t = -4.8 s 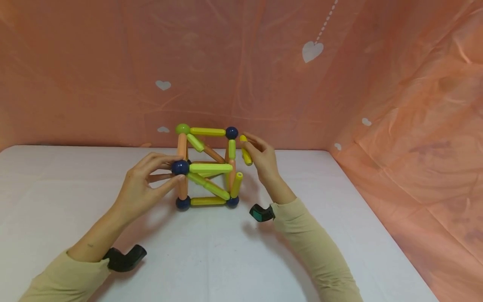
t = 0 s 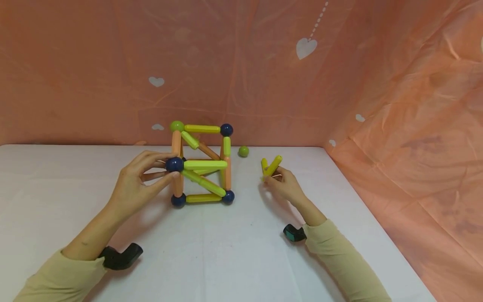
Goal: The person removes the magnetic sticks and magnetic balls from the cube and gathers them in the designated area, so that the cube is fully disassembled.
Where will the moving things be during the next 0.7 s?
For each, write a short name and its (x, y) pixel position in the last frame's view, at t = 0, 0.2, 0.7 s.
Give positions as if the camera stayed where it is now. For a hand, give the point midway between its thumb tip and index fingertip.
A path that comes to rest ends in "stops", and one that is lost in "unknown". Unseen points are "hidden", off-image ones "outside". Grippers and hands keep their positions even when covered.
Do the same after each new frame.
right hand: (263, 175) (269, 170) (273, 172)

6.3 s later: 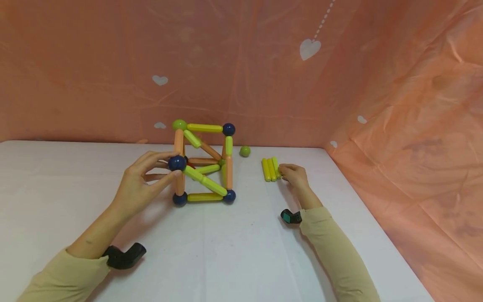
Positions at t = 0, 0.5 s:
right hand: (278, 167) (260, 156)

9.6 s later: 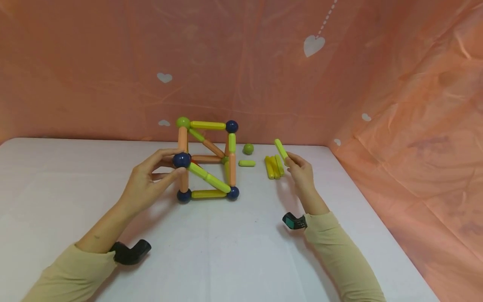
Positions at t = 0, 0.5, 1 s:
long lime magnetic stick: (282, 151) (288, 158) (288, 163)
right hand: (283, 155) (289, 161) (289, 165)

